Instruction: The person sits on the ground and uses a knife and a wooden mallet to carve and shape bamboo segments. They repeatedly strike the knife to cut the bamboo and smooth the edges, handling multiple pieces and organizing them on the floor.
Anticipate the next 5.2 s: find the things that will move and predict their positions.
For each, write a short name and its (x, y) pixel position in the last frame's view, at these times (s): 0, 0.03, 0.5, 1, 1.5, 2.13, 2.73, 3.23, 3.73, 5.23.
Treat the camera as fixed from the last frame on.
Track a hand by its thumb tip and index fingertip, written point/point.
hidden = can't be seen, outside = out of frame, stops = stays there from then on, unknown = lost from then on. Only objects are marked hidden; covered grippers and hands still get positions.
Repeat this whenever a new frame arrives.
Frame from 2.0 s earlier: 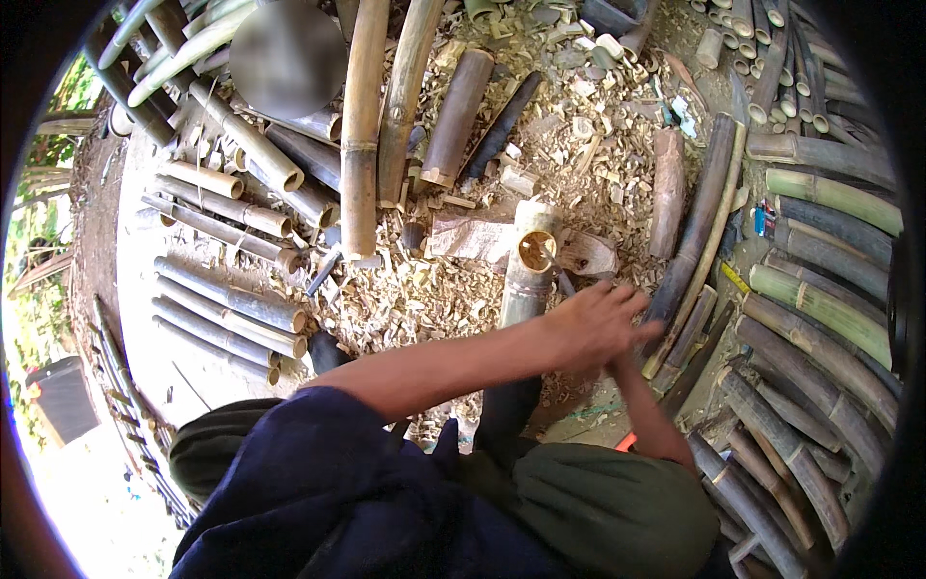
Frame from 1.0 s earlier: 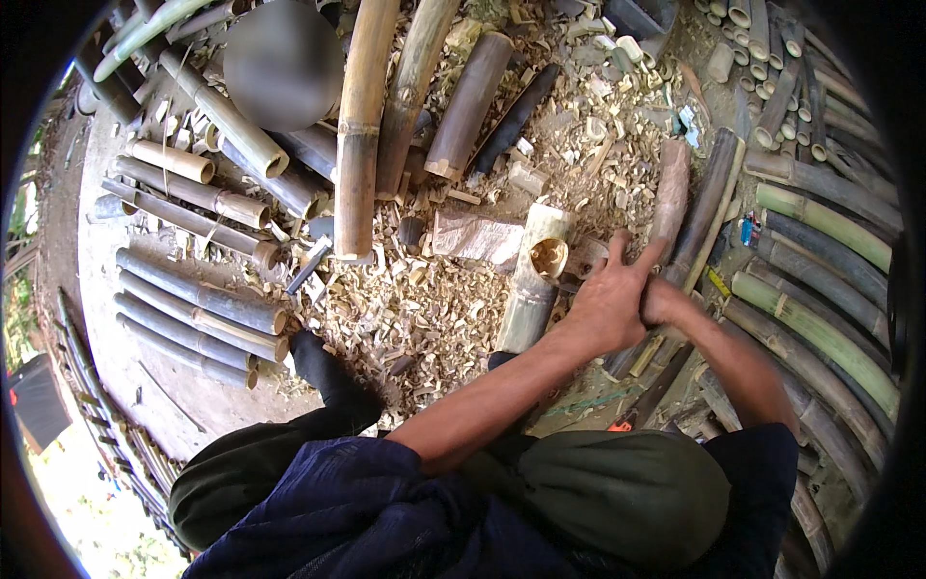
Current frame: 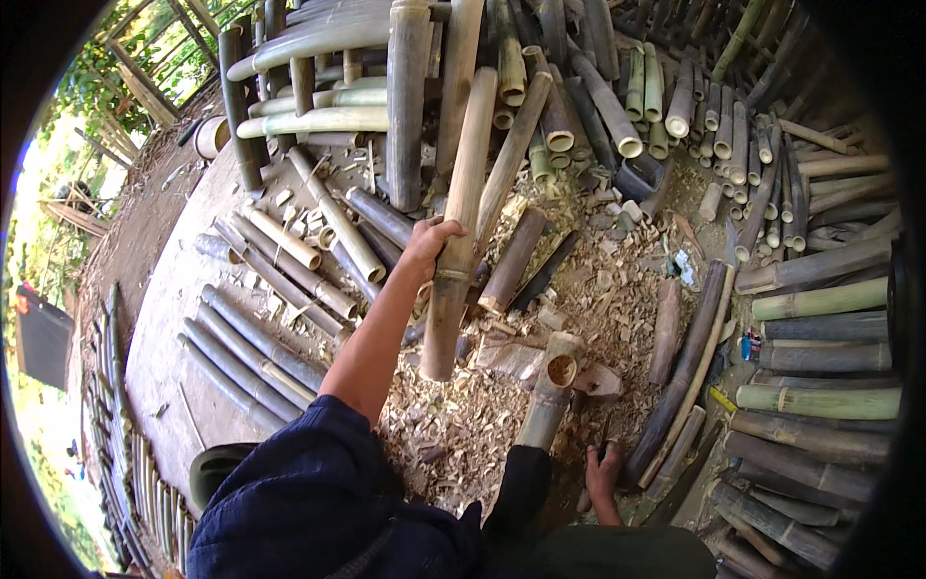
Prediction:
dark-handled carving knife: (600, 443) (601, 445) (589, 441) (592, 446) (594, 451) (594, 451) (594, 451) (581, 441) (568, 431) (517, 457)
long tan bamboo pole: (460, 224) (466, 224) (544, 225) (667, 292) (676, 409) (726, 420) (760, 408) (754, 343) (607, 317) (431, 289)
left hand: (462, 227)/(461, 227) (465, 227)/(466, 228) (547, 183)/(552, 180) (685, 345)/(701, 278) (702, 428)/(714, 372) (673, 457)/(717, 403) (654, 453)/(702, 409) (638, 432)/(665, 366) (625, 416)/(627, 357) (490, 453)/(491, 421)

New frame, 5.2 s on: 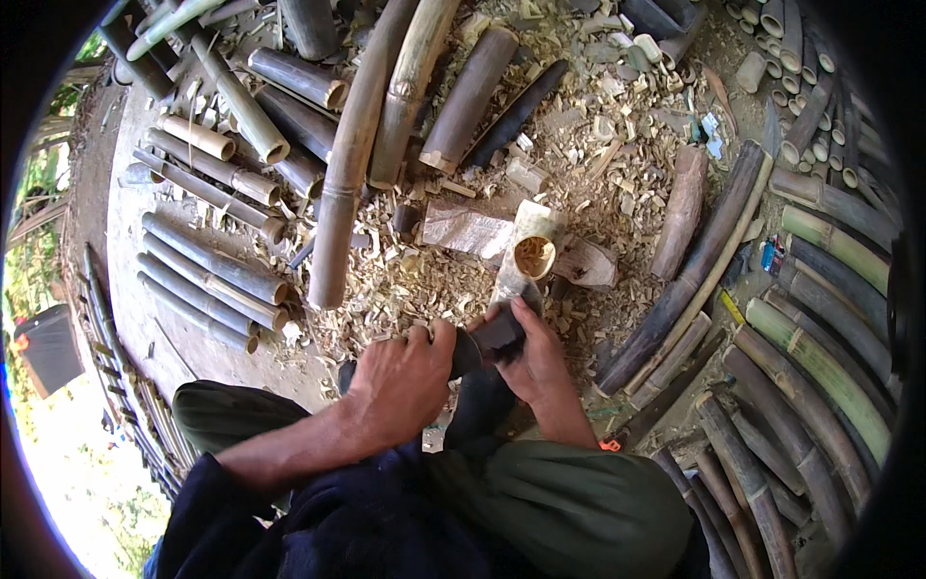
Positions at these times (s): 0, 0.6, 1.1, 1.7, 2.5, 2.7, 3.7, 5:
dark-handled carving knife: (485, 345) (504, 337) (492, 329) (504, 300) (524, 246) (522, 250) (568, 352) (561, 373)
metal chisel: (302, 253) (302, 253) (302, 253) (302, 253) (302, 253) (302, 253) (302, 253) (421, 239)
wooden club mallet: (680, 211) (680, 211) (680, 211) (680, 211) (680, 211) (680, 211) (680, 211) (787, 308)
left hand: (432, 376)/(432, 335) (487, 387)/(467, 346) (486, 384)/(457, 353) (506, 306)/(498, 294) (599, 250)/(608, 155) (610, 276)/(601, 177) (516, 352)/(540, 312) (400, 160)/(421, 144)
right hand: (521, 300)/(496, 310) (530, 291)/(514, 303) (504, 296)/(499, 305) (547, 267)/(516, 260) (592, 224)/(596, 213) (596, 260)/(597, 248) (576, 342)/(603, 338) (742, 450)/(765, 288)

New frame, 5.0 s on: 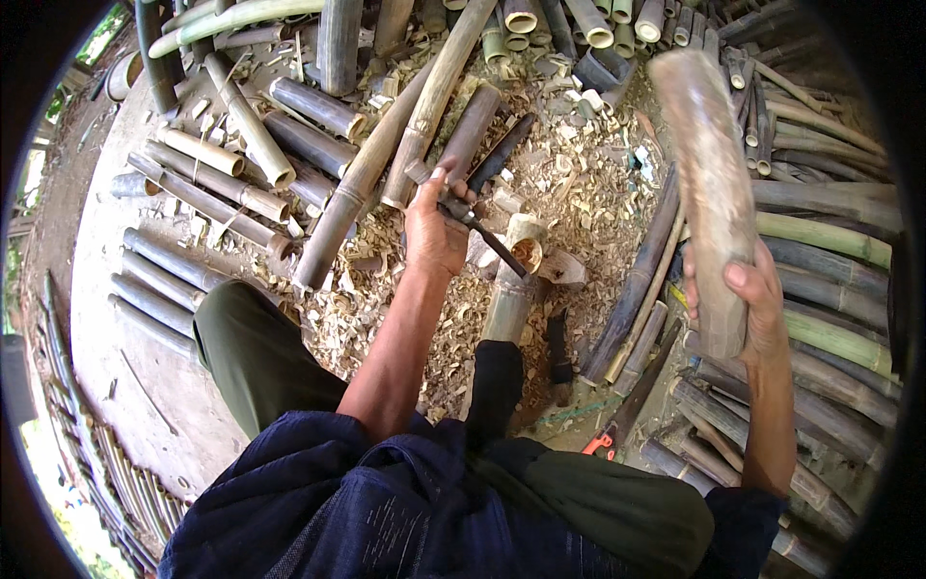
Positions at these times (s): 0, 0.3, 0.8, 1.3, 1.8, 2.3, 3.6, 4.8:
metal chisel: (469, 219) (478, 214) (526, 240) (497, 231) (492, 249) (487, 241) (518, 239) (599, 279)
wooden club mallet: (712, 200) (592, 159) (483, 195) (494, 188) (496, 170) (460, 146) (503, 194) (660, 316)
left hand: (438, 170)/(449, 163) (470, 169)/(470, 177) (519, 185)/(511, 184) (526, 210)/(522, 203) (527, 240)/(536, 238) (509, 219)/(514, 223) (530, 201)/(526, 187) (604, 273)/(588, 277)
right hand: (723, 265)/(699, 207) (609, 250)/(631, 115) (575, 236)/(497, 172) (571, 233)/(519, 147) (573, 255)/(535, 146) (555, 252)/(503, 145) (583, 242)/(531, 160) (620, 365)/(677, 330)

